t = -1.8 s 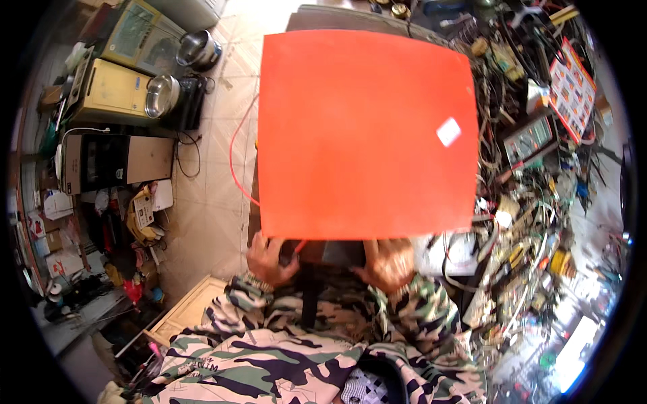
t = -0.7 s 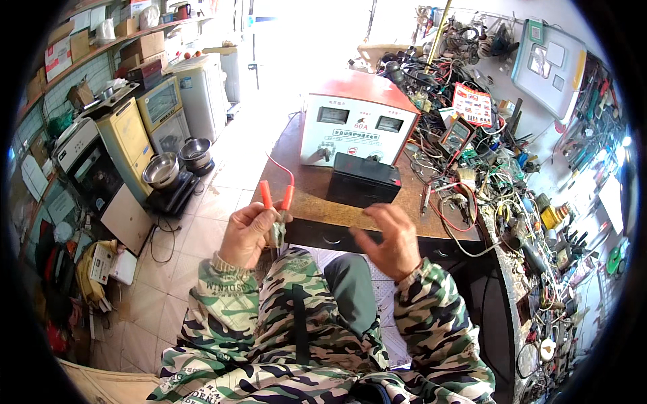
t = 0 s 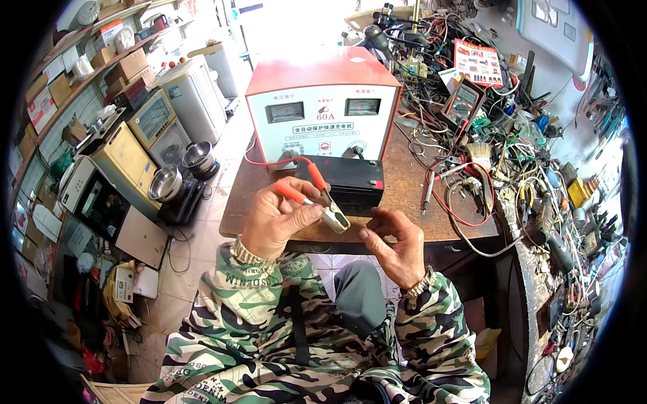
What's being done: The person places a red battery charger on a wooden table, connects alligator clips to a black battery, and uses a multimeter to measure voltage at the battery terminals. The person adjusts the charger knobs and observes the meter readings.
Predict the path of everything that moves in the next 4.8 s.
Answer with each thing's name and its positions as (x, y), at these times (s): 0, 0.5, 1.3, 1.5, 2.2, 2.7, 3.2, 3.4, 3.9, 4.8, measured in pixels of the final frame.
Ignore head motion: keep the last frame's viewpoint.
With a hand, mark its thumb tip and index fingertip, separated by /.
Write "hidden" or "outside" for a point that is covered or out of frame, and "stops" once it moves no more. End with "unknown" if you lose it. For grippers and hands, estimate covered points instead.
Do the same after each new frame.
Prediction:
red alligator clip: (319, 200) (342, 222) (339, 178) (346, 175) (371, 168) (366, 166) (361, 165) stops
left hand: (317, 210)/(315, 197) (310, 243)/(307, 193) (297, 193)/(318, 155) (301, 178)/(329, 148) (336, 157)/(356, 146) (329, 165)/(363, 142) (257, 183)/(257, 167) (233, 193)/(232, 187) (259, 118)/(259, 110) (215, 186)/(215, 186)
right hand: (360, 236)/(370, 215) (361, 242)/(363, 217) (392, 201)/(393, 193) (390, 204)/(390, 196) (390, 207)/(390, 198) (389, 207)/(389, 200) (390, 207)/(390, 201) (391, 208)/(391, 200) (404, 211)/(407, 209) (398, 211)/(399, 205)

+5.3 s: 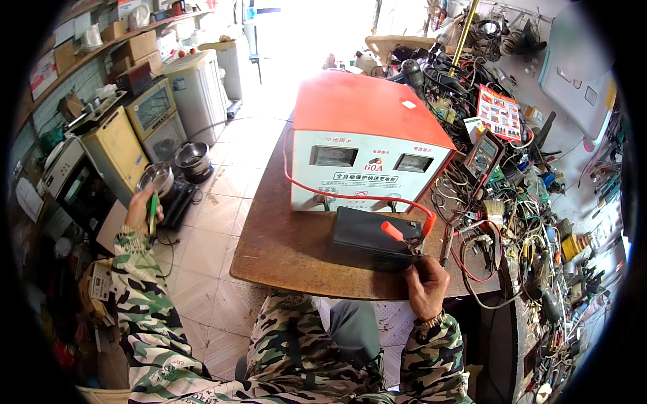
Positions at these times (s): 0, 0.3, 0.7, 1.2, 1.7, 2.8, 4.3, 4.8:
black battery: (374, 240) (374, 240) (374, 240) (374, 240) (374, 240) (374, 240) (316, 239) (316, 241)
green alligator clip: (153, 212) (163, 138) (384, 127) (424, 190) (417, 198) (390, 201) (337, 201) (356, 212)
left hand: (149, 182)/(154, 193) (158, 94)/(169, 105) (361, 72)/(360, 80) (423, 171)/(415, 164) (417, 199)/(410, 182) (363, 195)/(384, 174) (299, 187)/(322, 181) (322, 200)/(342, 191)
right hand: (411, 267)/(413, 263) (403, 264)/(404, 258) (403, 264)/(405, 256) (429, 214)/(431, 196) (409, 212)/(410, 189) (412, 231)/(407, 204) (345, 273)/(356, 226) (347, 274)/(354, 230)

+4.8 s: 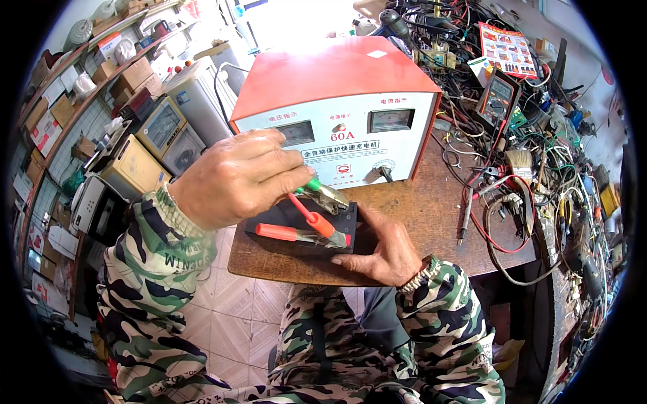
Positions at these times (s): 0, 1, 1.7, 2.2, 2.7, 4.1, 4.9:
left hand: (283, 184)/(302, 170) (203, 218)/(193, 199) (255, 229)/(259, 223) (247, 223)/(255, 228) (242, 146)/(246, 140) (256, 184)/(257, 179) (264, 189)/(267, 183)
right hand: (338, 260)/(345, 209) (337, 260)/(347, 205) (341, 260)/(355, 198) (349, 235)/(354, 196) (430, 120)/(419, 134) (411, 175)/(413, 170) (409, 166)/(411, 160)

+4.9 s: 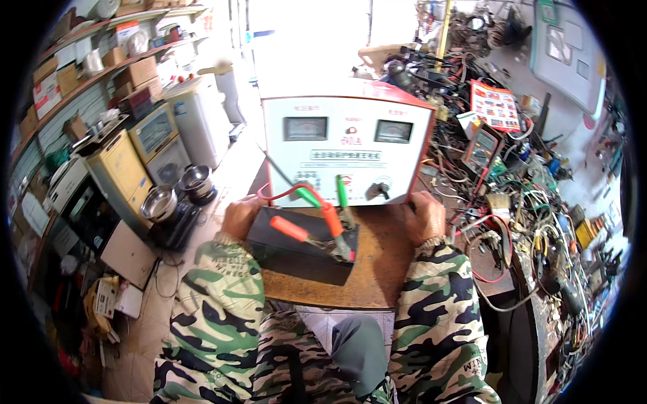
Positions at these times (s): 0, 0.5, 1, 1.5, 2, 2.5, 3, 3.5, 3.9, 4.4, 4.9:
red and white battery charger: (347, 143) (335, 138) (330, 138) (333, 137) (333, 139) (335, 138) (333, 140) (336, 139) (342, 140) stops
left hand: (260, 209)/(262, 203) (258, 203)/(259, 197) (251, 202)/(256, 199) (251, 202)/(255, 200) (252, 202)/(257, 200) (256, 203)/(258, 199) (254, 200)/(255, 199) (260, 201)/(258, 196) (269, 201)/(268, 196) stops

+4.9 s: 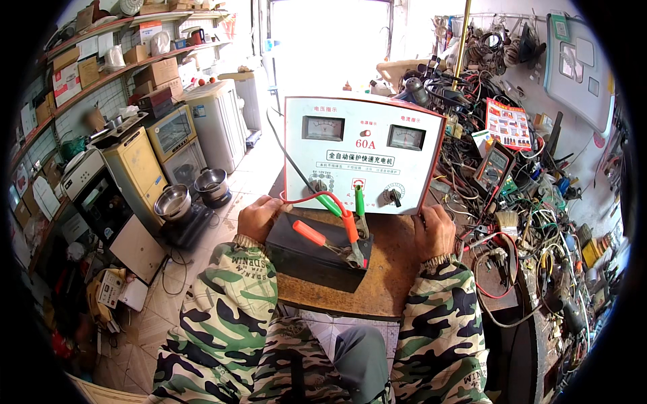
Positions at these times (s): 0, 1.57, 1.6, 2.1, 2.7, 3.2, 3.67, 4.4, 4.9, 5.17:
left hand: (285, 208)/(280, 203) (287, 204)/(282, 199) (287, 204)/(282, 200) (283, 207)/(281, 202) (273, 216)/(276, 213) (279, 214)/(278, 215) (274, 219)/(277, 215) (270, 213)/(276, 208) (275, 214)/(278, 212) (284, 217)/(281, 216)
right hand: (416, 216)/(419, 209) (419, 213)/(424, 209) (419, 213)/(424, 209) (416, 218)/(419, 212) (404, 227)/(409, 220) (407, 227)/(410, 218) (402, 229)/(408, 219) (401, 227)/(407, 221) stops

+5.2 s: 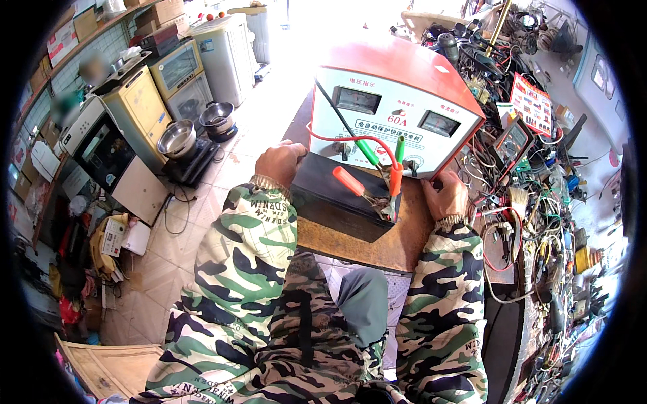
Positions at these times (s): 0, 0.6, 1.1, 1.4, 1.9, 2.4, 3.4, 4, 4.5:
red and white battery charger: (392, 109) (395, 109) (388, 105) (385, 104) (384, 105) (390, 107) (390, 106) (378, 104) (373, 100)
left hand: (304, 155)/(301, 154) (305, 158)/(305, 154) (294, 157)/(300, 154) (296, 158)/(299, 153) (297, 160)/(300, 153) (299, 158)/(303, 154) (300, 159)/(300, 152) (289, 158)/(293, 153) (274, 156)/(280, 147)

